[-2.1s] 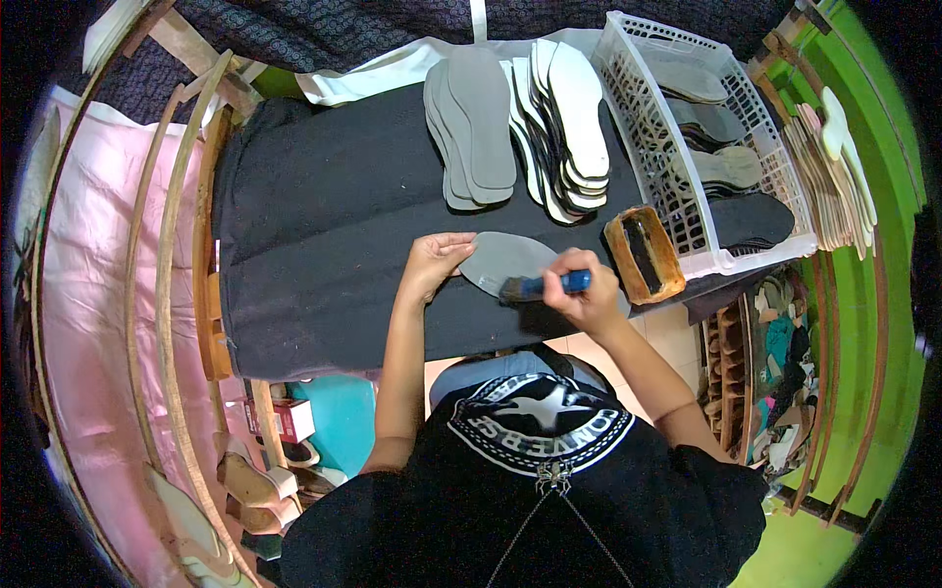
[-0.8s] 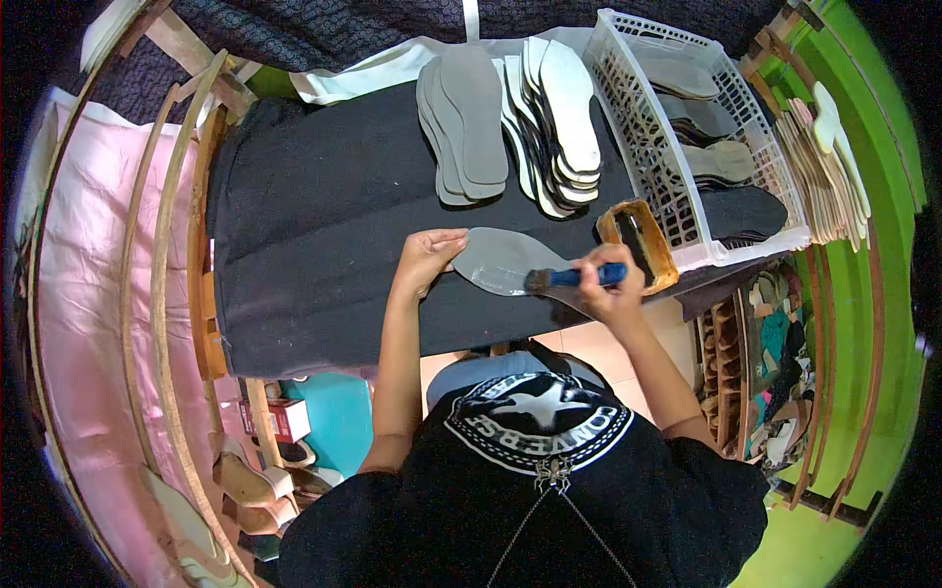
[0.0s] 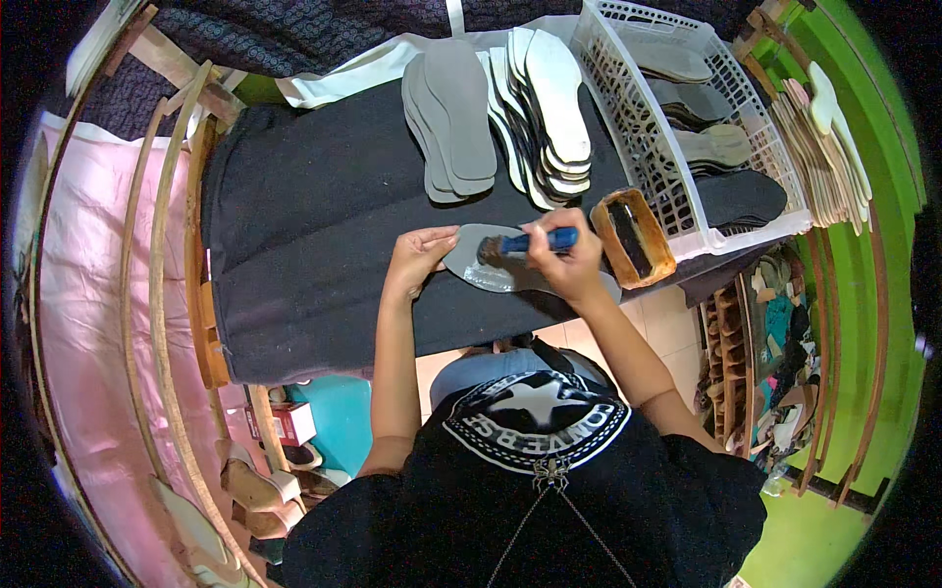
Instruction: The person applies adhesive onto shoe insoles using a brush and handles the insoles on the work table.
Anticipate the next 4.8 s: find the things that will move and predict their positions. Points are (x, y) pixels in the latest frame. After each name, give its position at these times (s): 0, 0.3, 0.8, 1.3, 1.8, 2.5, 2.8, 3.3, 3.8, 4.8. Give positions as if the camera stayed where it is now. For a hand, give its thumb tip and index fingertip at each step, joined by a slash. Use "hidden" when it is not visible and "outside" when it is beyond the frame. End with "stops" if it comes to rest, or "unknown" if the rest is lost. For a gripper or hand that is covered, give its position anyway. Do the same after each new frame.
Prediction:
blue-handled glue brush: (527, 243) (590, 269) (592, 261) (593, 260) (589, 291) (606, 310) (594, 284) (581, 266) (596, 266) (636, 329)
left hand: (455, 241)/(457, 233) (453, 243)/(455, 236) (454, 241)/(456, 235) (456, 239)/(458, 231) (444, 222)/(446, 214) (440, 221)/(444, 215) (444, 222)/(447, 216) (452, 220)/(454, 213) stops
right hand: (530, 236)/(545, 230) (592, 257)/(609, 253) (595, 247)/(609, 247) (595, 246)/(611, 247) (589, 282)/(607, 280) (605, 299)/(623, 301) (595, 272)/(612, 274) (580, 252)/(596, 254) (596, 250)/(612, 254) (646, 316)/(655, 323)

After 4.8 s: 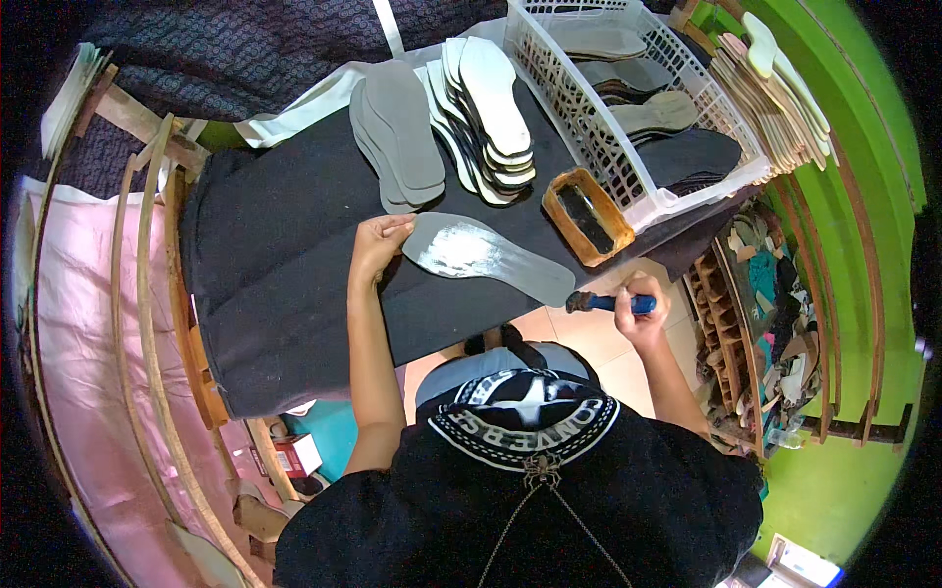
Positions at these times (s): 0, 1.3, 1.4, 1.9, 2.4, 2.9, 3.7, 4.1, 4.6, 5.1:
blue-handled glue brush: (608, 303) (614, 223) (614, 228) (618, 238) stops
gray insole: (487, 254) (480, 199) (488, 193) (542, 196) (608, 107) (607, 46) (597, 35) stops
gray insole: (406, 123) (406, 123) (406, 123) (406, 123) (406, 123) (406, 123) (406, 123) (405, 127) (410, 109) (432, 216)
left hand: (413, 227)/(414, 220) (404, 138)/(412, 128) (418, 127)/(427, 116) (498, 94)/(514, 60) outside (533, 19)/(525, 26) (466, 30)/(462, 31) (334, 136)/(345, 133) (345, 169)/(372, 165) (316, 208)/(363, 188)
right hand: (614, 288)/(625, 293) (631, 224)/(647, 214) (646, 230)/(664, 217) (603, 108)/(593, 105) (651, 34)/(646, 40) (666, 44)/(664, 51) outside (398, 123)/(432, 116) (400, 156)/(435, 116) (488, 279)/(477, 238)

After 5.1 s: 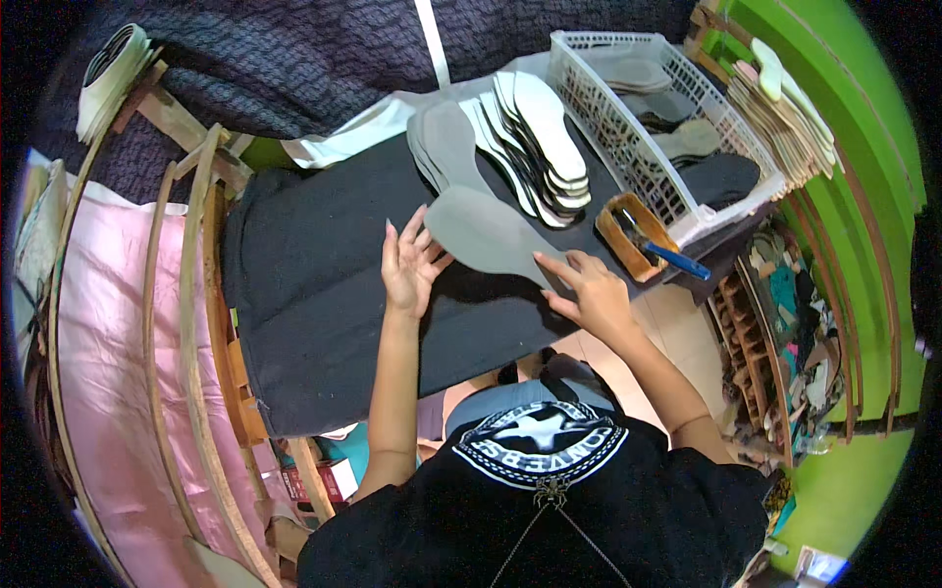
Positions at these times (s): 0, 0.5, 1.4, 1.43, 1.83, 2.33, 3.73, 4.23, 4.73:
blue-handled glue brush: (662, 251) (662, 251) (670, 249) (669, 248) (672, 248) (647, 263) (570, 273) (570, 268) (581, 271)
gray insole: (500, 238) (538, 269) (583, 273) (581, 272) (584, 270) (573, 271) (563, 267) stops
left hand: (390, 225)/(431, 210) (455, 261)/(471, 257) (488, 262)/(502, 261) (488, 263)/(502, 261) (489, 261)/(503, 260) (490, 260)/(495, 273) (491, 263)/(491, 276) stops
right hand: (553, 296)/(545, 257) (582, 312)/(580, 279) (685, 264)/(693, 254) (685, 264)/(693, 254) (690, 263)/(692, 253) (682, 269)/(682, 259) (573, 267)/(584, 258) (575, 261)/(584, 253) (587, 261)/(596, 255)

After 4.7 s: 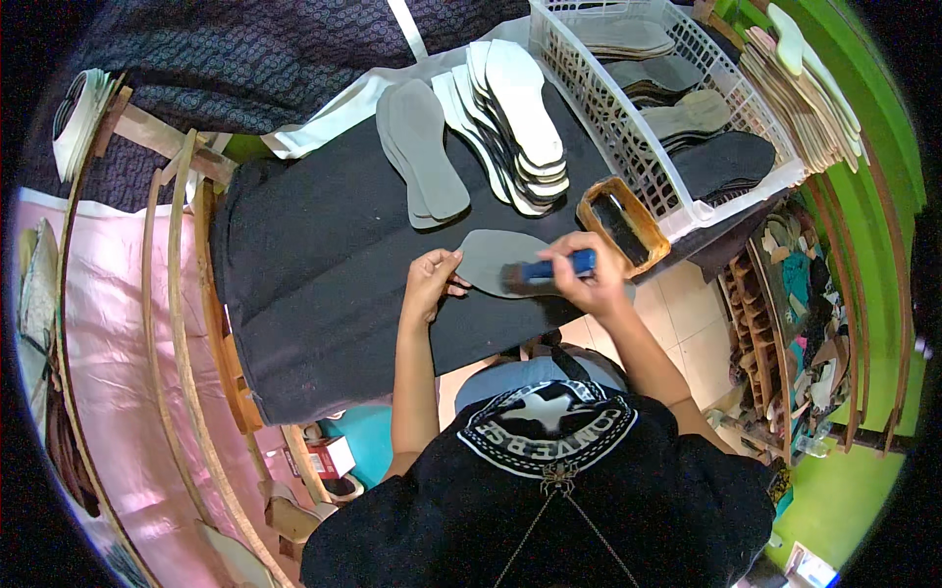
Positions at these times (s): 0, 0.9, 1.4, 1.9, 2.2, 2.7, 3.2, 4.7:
blue-handled glue brush: (549, 269) (592, 267) (598, 263) (593, 256) (536, 232) (536, 233) (530, 258) (517, 251)
gray insole: (530, 262) (539, 268) (538, 268) (535, 269) (534, 269) (532, 271) (528, 275) (504, 280)
right hand: (556, 258)/(566, 252) (580, 250)/(596, 248) (591, 245)/(604, 241) (590, 238)/(601, 236) (551, 232)/(562, 221) (549, 230)/(560, 223) (534, 272)/(550, 260) (521, 253)/(536, 237)

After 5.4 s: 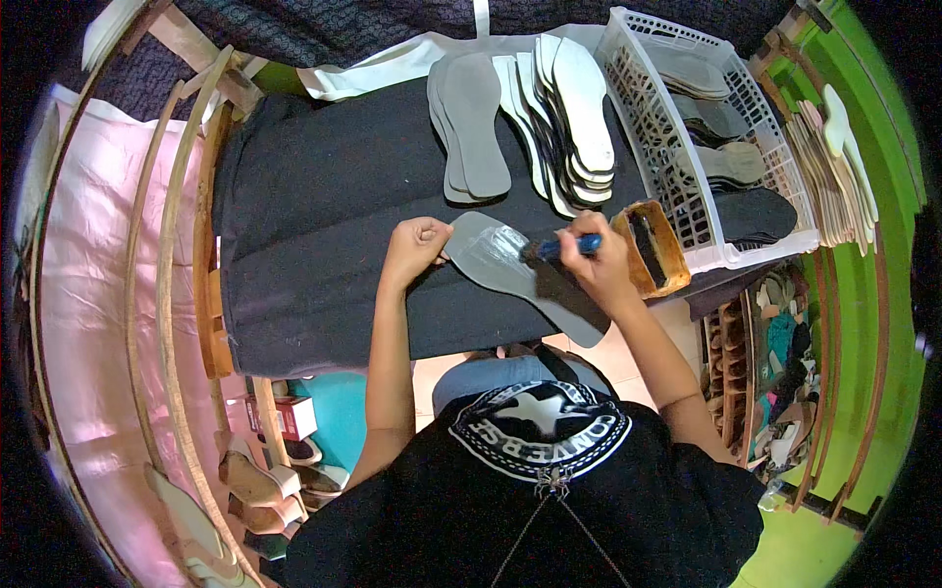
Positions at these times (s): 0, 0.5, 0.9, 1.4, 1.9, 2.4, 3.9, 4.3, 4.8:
blue-handled glue brush: (561, 247) (551, 244) (557, 225) (564, 236) (590, 286) (593, 326) (600, 314) (564, 244) (592, 275)
right hand: (555, 237)/(574, 233) (550, 236)/(565, 233) (555, 215)/(572, 216) (557, 219)/(575, 221) (578, 265)/(595, 265) (596, 315)/(610, 316) (600, 306)/(620, 307) (556, 239)/(583, 237) (584, 267)/(608, 266)

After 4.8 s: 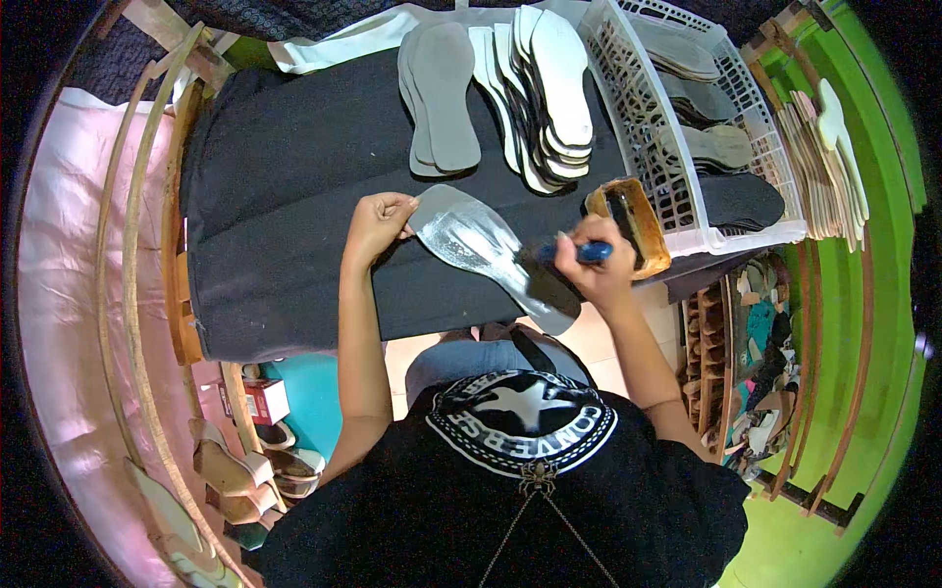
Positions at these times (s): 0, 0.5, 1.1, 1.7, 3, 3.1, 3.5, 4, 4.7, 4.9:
blue-handled glue brush: (565, 253) (596, 284) (568, 283) (550, 283) (582, 270) (564, 242) (593, 302) (592, 276) (660, 236) (646, 233)
gray insole: (493, 253) (491, 249) (491, 209) hidden (492, 210) (495, 209) (496, 209) (495, 205) (529, 187) (555, 182)
left hand: (416, 202)/(419, 208) (416, 199)/(417, 206) (435, 145)/(429, 148) unknown
right hand: (556, 244)/(582, 244) (584, 269)/(607, 270) (558, 277)/(585, 275) (549, 280)/(572, 281) (584, 251)/(603, 263) (568, 228)/(590, 237) (597, 285)/(613, 299) (602, 266)/(617, 282) (676, 242)/(685, 248) (663, 238)/(668, 237)

